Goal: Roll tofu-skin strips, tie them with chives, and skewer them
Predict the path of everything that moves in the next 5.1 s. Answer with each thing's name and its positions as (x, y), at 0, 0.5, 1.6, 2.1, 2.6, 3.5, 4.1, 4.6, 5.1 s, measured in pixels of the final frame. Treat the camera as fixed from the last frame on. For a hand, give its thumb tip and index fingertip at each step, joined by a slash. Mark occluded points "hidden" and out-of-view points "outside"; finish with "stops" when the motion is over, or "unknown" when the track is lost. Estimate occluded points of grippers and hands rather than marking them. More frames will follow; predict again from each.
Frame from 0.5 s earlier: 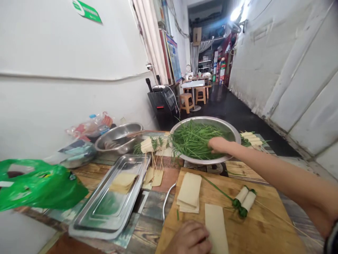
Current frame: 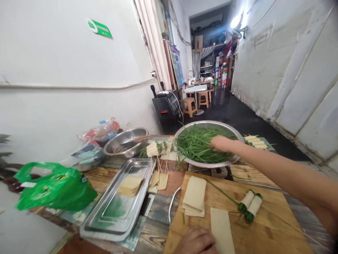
small bunch of chives: hidden (212, 129) (214, 125) (216, 131) (214, 131) (209, 136) (223, 182) (224, 213) (223, 237)
left hand: outside/(219, 253) (199, 143)/(202, 139) (213, 124)/(216, 130) (222, 130)/(222, 136) (208, 134)/(206, 140) (209, 126)/(209, 133) (232, 180)/(225, 185) (229, 218)/(232, 216) (222, 242)/(223, 236)
right hand: (216, 150)/(215, 151) (218, 132)/(219, 135) (208, 128)/(212, 128) (215, 128)/(214, 128) (218, 121)/(221, 121) (214, 158)/(207, 148) (224, 188)/(217, 177) (228, 216)/(224, 215) (232, 244)/(224, 245)

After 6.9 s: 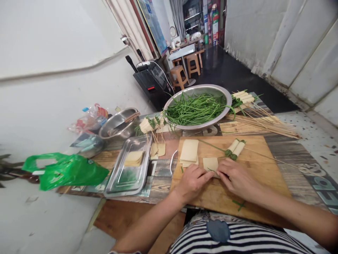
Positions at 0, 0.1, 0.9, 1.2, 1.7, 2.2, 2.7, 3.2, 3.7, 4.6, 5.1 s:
tofu-skin strip: (211, 166) (211, 165) (210, 164) (211, 164) (212, 164) (210, 163) (211, 163) (211, 162) (212, 160) (212, 155) (212, 155)
small bunch of chives: (213, 171) (214, 171) (213, 170) (212, 170) (213, 169) (213, 165) (212, 165) (215, 162) (218, 159) (216, 151) (217, 152)
bamboo skewer with tofu rolls: (237, 147) (237, 147) (237, 147) (237, 147) (237, 147) (237, 147) (237, 147) (237, 147) (237, 147) (229, 179) (224, 170)
left hand: (209, 178)/(214, 173) (209, 179)/(213, 175) (213, 176)/(214, 175) (213, 176)/(211, 177) (212, 173)/(209, 179) (211, 174)/(211, 173) (211, 170)/(210, 170) (209, 164)/(209, 164) (211, 163)/(209, 163) (210, 159)/(208, 160) (211, 159)/(208, 161)
right hand: (218, 170)/(219, 178) (218, 170)/(219, 178) (216, 174)/(217, 174) (214, 176)/(215, 178) (216, 176)/(213, 176) (214, 170)/(217, 176) (215, 168)/(218, 173) (213, 162)/(215, 167) (250, 151)/(250, 153) (255, 189)/(244, 186) (243, 182)/(238, 184)

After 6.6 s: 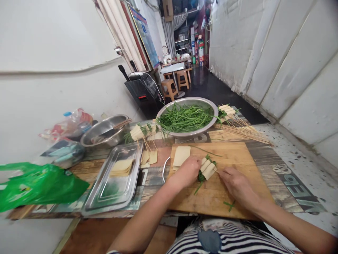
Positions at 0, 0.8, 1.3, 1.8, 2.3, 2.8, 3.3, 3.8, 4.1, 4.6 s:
tofu-skin strip: (203, 162) (205, 160) (205, 160) (207, 160) (218, 151) stops
small bunch of chives: (207, 157) (209, 154) (210, 154) (212, 155) (214, 158) stops
bamboo skewer with tofu rolls: (209, 169) (212, 163) (212, 164) (214, 165) (225, 154) stops
tofu-skin strip: hidden hidden hidden hidden (184, 155) (184, 154) (183, 153) (186, 141) (203, 178) (204, 174)
left hand: (196, 168)/(200, 171) (208, 171)/(207, 164) (211, 174)/(208, 165) (213, 173)/(208, 160) (184, 165)/(184, 161) (181, 164)/(183, 158) (179, 161)/(182, 160) (174, 160)/(171, 149) (210, 204)/(208, 189) (205, 195)/(205, 191)
right hand: (222, 175)/(221, 182) (225, 170)/(224, 175) (254, 142)/(252, 146) (235, 147)/(241, 153) (239, 157)/(242, 163) (193, 162)/(193, 167) (186, 162)/(188, 168) (196, 147)/(193, 150) (219, 197)/(209, 198) (200, 119)/(199, 121)

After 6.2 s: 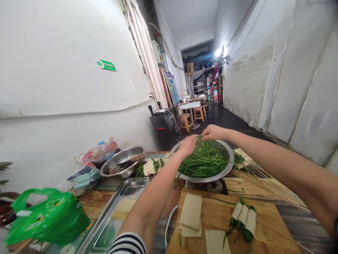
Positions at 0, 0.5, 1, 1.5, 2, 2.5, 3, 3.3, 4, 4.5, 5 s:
tofu-skin strip: (218, 242) (218, 242) (218, 242) (218, 242) (218, 242) (218, 242) (218, 242) (218, 242) (218, 242) (218, 242) (218, 251)
small bunch of chives: (200, 138) (202, 136) (203, 140) (204, 142) (202, 141) (199, 135) (198, 144) (209, 162) (215, 240) outside outside
left hand: (197, 138)/(200, 141) (202, 136)/(203, 140) (206, 136)/(207, 140) (207, 140)/(205, 143) (202, 142)/(205, 146) (195, 138)/(200, 141) (198, 137)/(207, 138) (205, 156)/(210, 161) (220, 247)/(223, 244) outside outside
right hand: (202, 139)/(204, 142) (198, 134)/(202, 137) (201, 134)/(204, 133) (205, 141)/(200, 141) (208, 137)/(203, 139) (204, 131)/(201, 133) (203, 156)/(197, 153) (213, 169)/(209, 150) (220, 246)/(217, 244) outside outside

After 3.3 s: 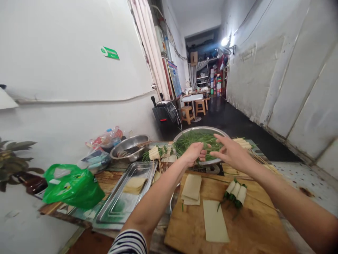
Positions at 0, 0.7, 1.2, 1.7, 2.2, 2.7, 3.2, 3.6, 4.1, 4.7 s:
tofu-skin strip: (215, 221) (215, 221) (215, 221) (213, 214) (213, 212) (214, 212) (213, 210) (213, 207) (212, 210) (212, 210)
small bunch of chives: (210, 148) (211, 208) (216, 229) (216, 229) (217, 226) (216, 229) (218, 227) (217, 227) hidden hidden
left hand: (206, 142)/(210, 147) (215, 212)/(217, 211) (211, 236)/(217, 234) (218, 251)/(214, 236) (212, 235)/(217, 227) (217, 236)/(219, 229) (216, 229)/(219, 232) (214, 231)/(220, 231) (214, 227)/(216, 230) (209, 220)/(214, 224)
right hand: (212, 153)/(210, 138) (215, 212)/(213, 211) (229, 236)/(218, 234) (230, 248)/(219, 240) (226, 236)/(216, 235) unknown

